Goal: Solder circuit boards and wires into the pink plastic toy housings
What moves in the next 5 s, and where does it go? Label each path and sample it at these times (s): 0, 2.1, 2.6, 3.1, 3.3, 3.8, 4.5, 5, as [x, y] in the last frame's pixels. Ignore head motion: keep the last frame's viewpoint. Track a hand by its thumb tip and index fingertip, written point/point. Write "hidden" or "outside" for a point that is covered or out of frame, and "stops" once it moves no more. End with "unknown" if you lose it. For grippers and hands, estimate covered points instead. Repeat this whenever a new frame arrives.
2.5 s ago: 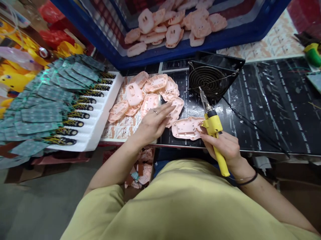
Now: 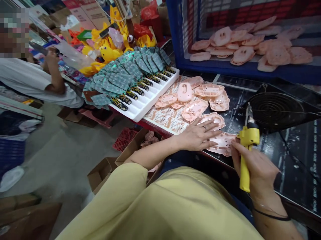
yellow soldering gun: [249, 140] hidden [299, 191] [285, 184] [292, 182] [288, 183] [296, 178] [266, 155]
left hand: [216, 144]/[221, 133] [215, 140]/[214, 142] [220, 143]/[217, 144] [223, 144]/[216, 144] [221, 143]/[215, 144] [223, 144]/[216, 144] [221, 144]/[216, 145] [222, 141]/[219, 143]

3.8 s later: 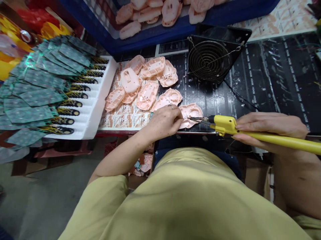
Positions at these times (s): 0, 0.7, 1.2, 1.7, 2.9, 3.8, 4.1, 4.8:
yellow soldering gun: [232, 127] [236, 121] [214, 112] [234, 121] [230, 123] [229, 122] [227, 123] [234, 116]
green circuit board with wires: [151, 116] [151, 116] hidden hidden [151, 123] stops
right hand: [231, 135]/[239, 135] [232, 132]/[251, 114] [204, 126]/[200, 124] [223, 145]/[229, 121] [230, 131]/[236, 125] [231, 129]/[236, 124] [229, 130]/[234, 126] [232, 124]/[245, 104]

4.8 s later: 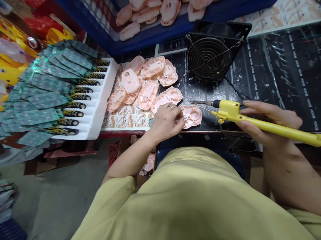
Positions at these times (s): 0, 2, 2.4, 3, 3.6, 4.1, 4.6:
yellow soldering gun: [235, 113] [201, 117] [204, 114] [208, 109] [205, 109] [206, 107] [188, 81]
pink toy housing shell: [188, 117] [185, 123] stops
green circuit board with wires: [152, 123] [166, 140] stops
green circuit board with wires: hidden hidden hidden hidden hidden [52, 110] [66, 109]
left hand: [181, 118]/[179, 120] [67, 99]/[58, 101] [67, 105]/[66, 106] [68, 109]/[67, 110] [77, 109]/[77, 107] [78, 106]/[75, 108] [45, 86]/[54, 90]
right hand: [232, 122]/[245, 101] [199, 131]/[191, 124] unknown

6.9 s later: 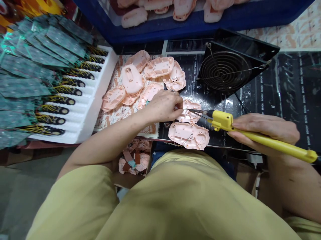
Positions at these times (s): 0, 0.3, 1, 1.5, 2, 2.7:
yellow soldering gun: [228, 123] [236, 123] [234, 131] [225, 134] [229, 133] [244, 123]
green circuit board with wires: [148, 103] [148, 104] [148, 105] [148, 106] [148, 106] [166, 112]
left hand: [178, 110]/[178, 111] [179, 110]/[178, 111] [176, 109]/[176, 110] [180, 111]/[178, 111] [181, 111]/[178, 112] [179, 115]/[183, 100]
right hand: [229, 134]/[234, 131] [236, 131]/[249, 118] [232, 138]/[250, 121] [222, 144]/[230, 143] [227, 143]/[235, 142] [231, 143]/[248, 130]

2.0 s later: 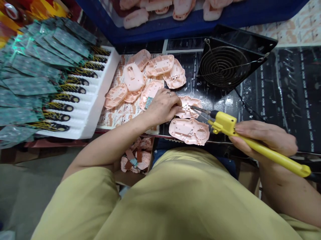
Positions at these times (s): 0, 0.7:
yellow soldering gun: [228, 127] [243, 116]
green circuit board with wires: [149, 103] [166, 108]
left hand: [181, 108]/[178, 109] [179, 111]/[183, 97]
right hand: [227, 137]/[234, 135] [231, 137]/[246, 122]

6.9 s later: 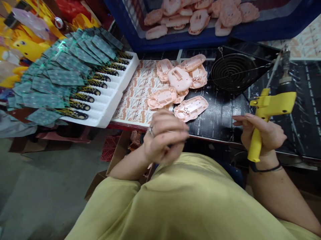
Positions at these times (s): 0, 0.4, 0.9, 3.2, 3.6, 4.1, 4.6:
yellow soldering gun: [270, 107] [208, 108] [226, 116] [218, 114] [209, 116] [218, 130] [215, 133]
pink toy housing shell: [191, 109] [187, 110] [208, 115] [195, 128] stops
pink toy housing shell: [162, 98] [162, 95] [184, 117] [188, 107] stops
green and brown circuit board with wires: hidden hidden hidden [121, 107] [186, 129] [189, 136] [189, 138]
left hand: [185, 140]/[190, 135] [154, 106]/[160, 99] [177, 114]/[185, 115] [103, 94]/[114, 97] [186, 120]/[185, 120] [186, 133]/[184, 130] [190, 141]/[184, 133]
right hand: [240, 120]/[240, 117] [203, 117]/[198, 115] [213, 130]/[212, 128] [208, 131]/[204, 123] [197, 132]/[196, 128] [206, 141]/[198, 148] [206, 144]/[198, 149]

